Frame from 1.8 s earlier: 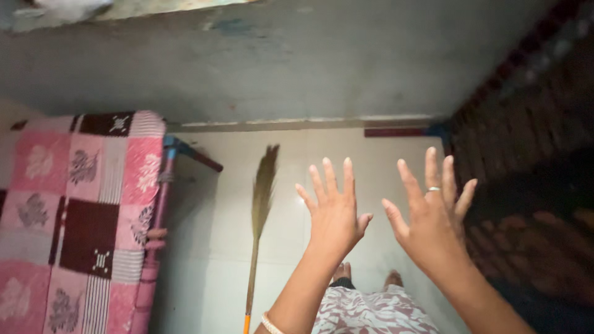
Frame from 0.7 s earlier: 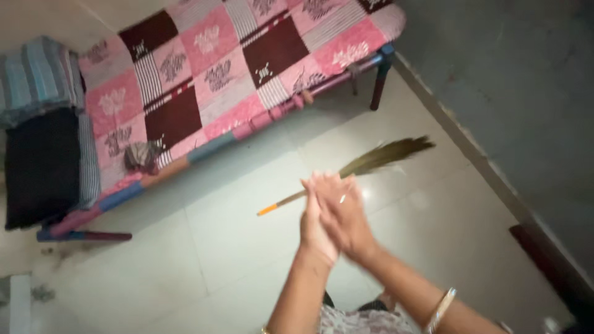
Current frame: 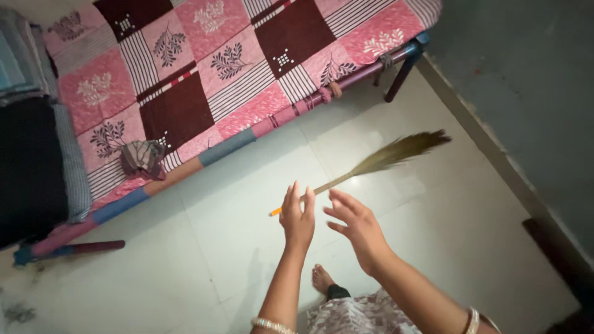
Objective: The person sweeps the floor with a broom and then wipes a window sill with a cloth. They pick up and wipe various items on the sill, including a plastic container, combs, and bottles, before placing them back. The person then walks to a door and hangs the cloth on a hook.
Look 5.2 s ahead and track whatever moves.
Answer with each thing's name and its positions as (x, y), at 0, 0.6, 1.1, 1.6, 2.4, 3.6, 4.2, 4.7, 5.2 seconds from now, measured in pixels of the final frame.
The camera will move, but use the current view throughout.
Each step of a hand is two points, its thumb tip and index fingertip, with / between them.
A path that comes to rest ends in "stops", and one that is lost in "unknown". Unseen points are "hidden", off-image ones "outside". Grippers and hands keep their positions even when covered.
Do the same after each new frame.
grass broom with orange handle: (355, 173) (355, 173) (355, 173) (379, 139) (361, 182) (389, 160) (384, 152) (381, 174) (376, 180)
left hand: (312, 199)/(297, 188) (328, 185)/(313, 183) (334, 160)/(321, 162) (346, 161)/(336, 163) (359, 168)/(355, 156) (409, 129)/(394, 120) (404, 123)/(393, 116) (409, 143)/(393, 135) (401, 161)/(387, 147)
right hand: (335, 208)/(329, 197) (335, 184)/(338, 174) (349, 167)/(347, 154) (361, 141)/(355, 135) (358, 170)/(352, 157) (388, 131)/(384, 127) (393, 124)/(381, 126) (398, 146)/(386, 153) (391, 165)/(383, 154)

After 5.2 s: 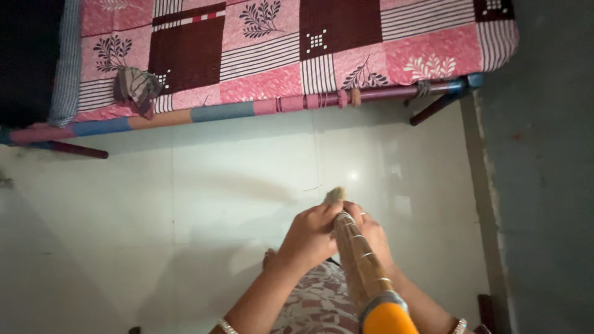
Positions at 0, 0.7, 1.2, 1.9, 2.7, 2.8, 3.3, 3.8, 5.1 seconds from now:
grass broom with orange handle: (342, 213) (342, 197) (340, 194) (333, 183) (282, 164) (272, 173) (226, 192) (207, 209) (200, 178)
maroon and grey checked cloth: (136, 89) (136, 89) (136, 89) (136, 89) (136, 89) (136, 89) (136, 89) (136, 89) (154, 93)
left hand: (348, 227)/(343, 208) (349, 211)/(340, 190) (340, 201)/(330, 172) (306, 177)/(305, 160) (220, 153)/(213, 132) (208, 154)/(199, 133) (185, 166)/(183, 166) (185, 176)/(187, 179) (162, 115)/(162, 110)
right hand: (344, 221)/(343, 206) (342, 205)/(341, 184) (329, 199)/(332, 172) (311, 172)/(309, 162) (224, 148)/(225, 141) (206, 155)/(206, 142) (198, 151)/(195, 134) (184, 118)/(183, 118) (169, 114)/(171, 111)

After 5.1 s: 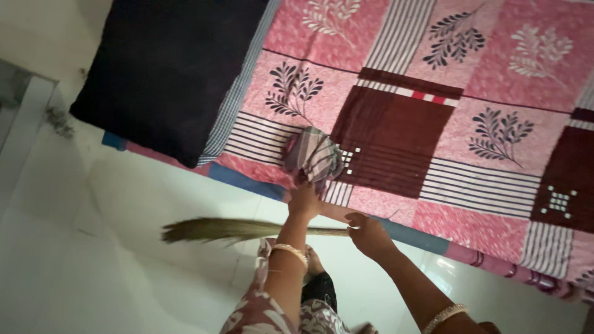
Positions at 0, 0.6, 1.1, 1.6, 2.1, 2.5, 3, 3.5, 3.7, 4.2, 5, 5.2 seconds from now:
maroon and grey checked cloth: (312, 158) (398, 244) outside outside outside outside outside outside outside outside outside outside
left hand: (316, 195)/(314, 183) (404, 264)/(422, 231) outside outside outside outside outside outside outside outside outside outside
right hand: (350, 229)/(348, 218) (434, 257)/(431, 238) outside outside outside outside outside outside outside outside outside outside

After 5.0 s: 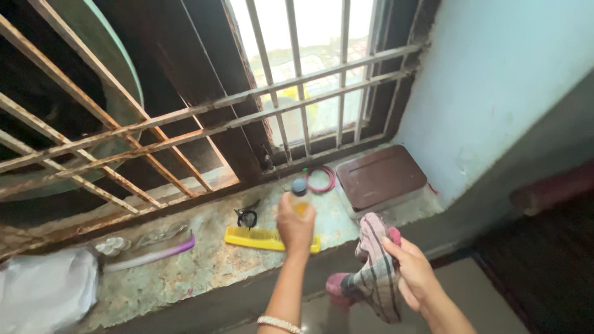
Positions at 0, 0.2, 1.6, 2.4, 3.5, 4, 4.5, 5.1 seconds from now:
maroon and grey checked cloth: (373, 271) (378, 258) (405, 154) (354, 194) (380, 184) (420, 194) (376, 191) (369, 203)
small oil bottle with black cap: (299, 197) (258, 198) stops
plastic container with brown lid: (381, 181) (381, 181) (381, 181) (381, 181) (381, 181) (381, 181) (392, 193) (390, 195)
left hand: (312, 207)/(290, 192) (273, 198)/(252, 194) (340, 167)/(334, 157) (339, 172)/(333, 157) (335, 166)/(339, 162) (329, 161)/(331, 160) (350, 166)/(350, 161) (349, 173)/(352, 168)
right hand: (384, 236)/(371, 233) (391, 230)/(375, 226) (401, 150)/(418, 145) (354, 180)/(360, 169) (365, 165)/(369, 151) (404, 163)/(405, 153) (383, 197)/(370, 184) (379, 216)/(364, 205)

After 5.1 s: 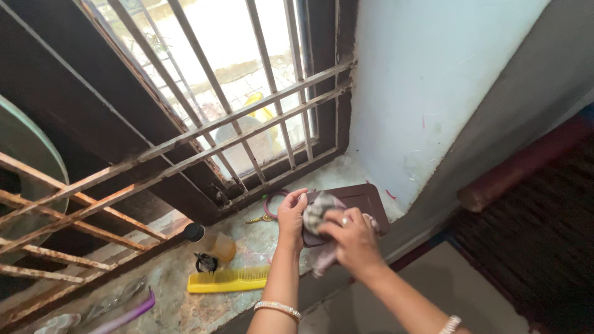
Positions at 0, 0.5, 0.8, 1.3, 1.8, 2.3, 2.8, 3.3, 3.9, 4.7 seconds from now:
maroon and grey checked cloth: (325, 227) (356, 279) (370, 285) (355, 145) (352, 196) (337, 208) (345, 233) (355, 218) (345, 213) (356, 243)
plastic container with brown lid: (348, 212) (346, 226) (341, 255) (302, 249) (275, 214) (270, 205) (281, 199) (283, 207) (287, 193) (324, 191)
left hand: (305, 195)/(308, 189) (311, 201)/(313, 208) (325, 233)/(314, 224) (273, 236)/(266, 218) (267, 213)/(263, 201) (264, 207)/(266, 195) (266, 198)/(266, 188) (262, 203)/(258, 194) (257, 185)/(257, 179) (298, 180)/(293, 176)
right hand: (337, 239)/(320, 230) (376, 252)/(375, 238) (370, 249)/(364, 234) (355, 157)/(346, 139) (358, 170)/(354, 151) (344, 188)/(336, 169) (298, 206)/(293, 193) (359, 195)/(359, 174) (345, 179)/(353, 158) (332, 209)/(337, 186)

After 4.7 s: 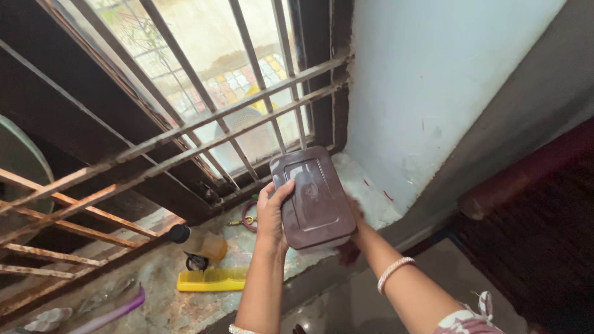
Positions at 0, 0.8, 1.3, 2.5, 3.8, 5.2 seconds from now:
maroon and grey checked cloth: (351, 246) (396, 287) (357, 280) (295, 206) (299, 270) (300, 269)
plastic container with brown lid: (312, 199) (347, 188) stops
bunch of red bangles: (251, 216) (251, 216) (229, 229) (198, 235) (289, 214) (294, 215)
small gold trinket: (241, 222) (241, 222) (241, 222) (245, 230) (234, 244) hidden
left hand: (288, 183)/(284, 177) (329, 180)/(309, 185) (272, 233)/(267, 224) (233, 231)/(233, 212) (290, 209)/(281, 200) (247, 224)/(246, 223)
right hand: (328, 210)/(333, 186) (389, 272)/(367, 259) (347, 265)/(329, 251) (287, 207)/(292, 190) (300, 249)/(298, 229) (299, 246)/(295, 228)

